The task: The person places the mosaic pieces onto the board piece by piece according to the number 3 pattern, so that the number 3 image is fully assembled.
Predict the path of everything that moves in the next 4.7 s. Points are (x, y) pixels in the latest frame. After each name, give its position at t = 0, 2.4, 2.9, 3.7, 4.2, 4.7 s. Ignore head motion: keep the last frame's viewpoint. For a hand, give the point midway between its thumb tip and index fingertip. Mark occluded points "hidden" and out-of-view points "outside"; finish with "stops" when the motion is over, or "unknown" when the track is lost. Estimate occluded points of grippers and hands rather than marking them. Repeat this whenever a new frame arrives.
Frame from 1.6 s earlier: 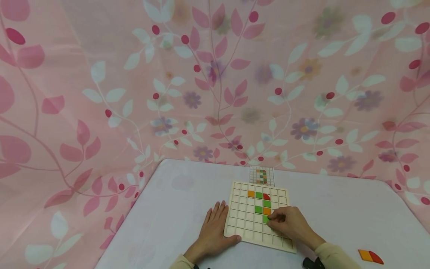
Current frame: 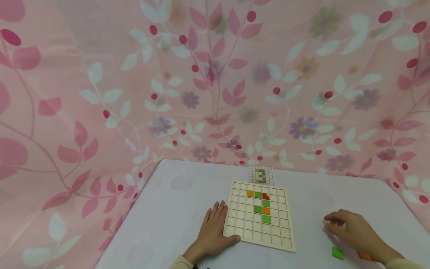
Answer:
red quarter-circle tile: hidden hidden hidden (337, 238) (313, 230) (298, 228)

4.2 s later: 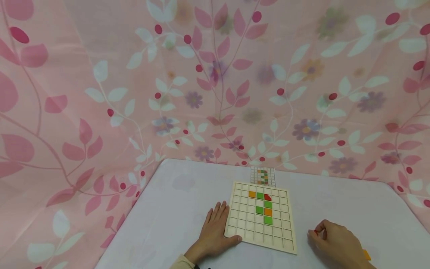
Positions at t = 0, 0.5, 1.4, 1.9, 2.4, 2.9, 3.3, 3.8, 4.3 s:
red quarter-circle tile: (316, 232) (301, 229) (278, 228) (274, 229) (272, 228) (269, 229) stops
right hand: (313, 236) (297, 233) (276, 233) (271, 233) (270, 233) (271, 229) (269, 232) (264, 231) (266, 232)

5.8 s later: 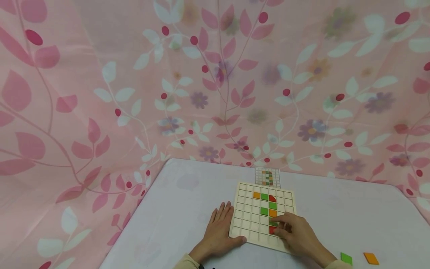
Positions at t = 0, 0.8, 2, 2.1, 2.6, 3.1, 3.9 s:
green square tile: (347, 259) (347, 259) (347, 259) (347, 259) (346, 257) (344, 253) (332, 250)
right hand: (271, 229) (319, 230) (347, 259) (347, 260) (347, 262) (343, 258) (333, 253)

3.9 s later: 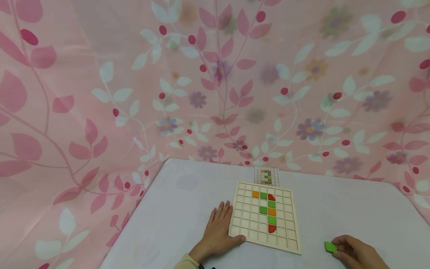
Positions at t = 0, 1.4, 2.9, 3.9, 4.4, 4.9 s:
green square tile: (331, 247) (289, 224) (265, 227) stops
right hand: (332, 251) (289, 228) (265, 231) (264, 231) (264, 226) (291, 227)

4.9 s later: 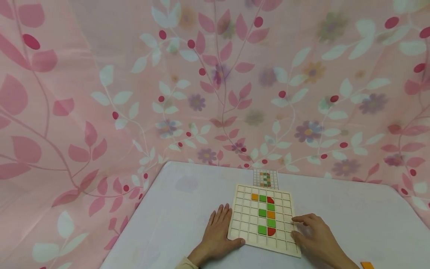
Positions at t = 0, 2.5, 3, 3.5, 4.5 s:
orange square tile: (368, 266) hidden hidden (342, 253) (294, 227)

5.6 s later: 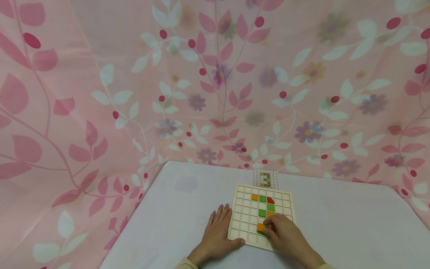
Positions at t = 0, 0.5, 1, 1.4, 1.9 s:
orange square tile: (261, 227) (254, 228) (252, 228) (253, 228) hidden
right hand: (263, 231) (256, 231) stops

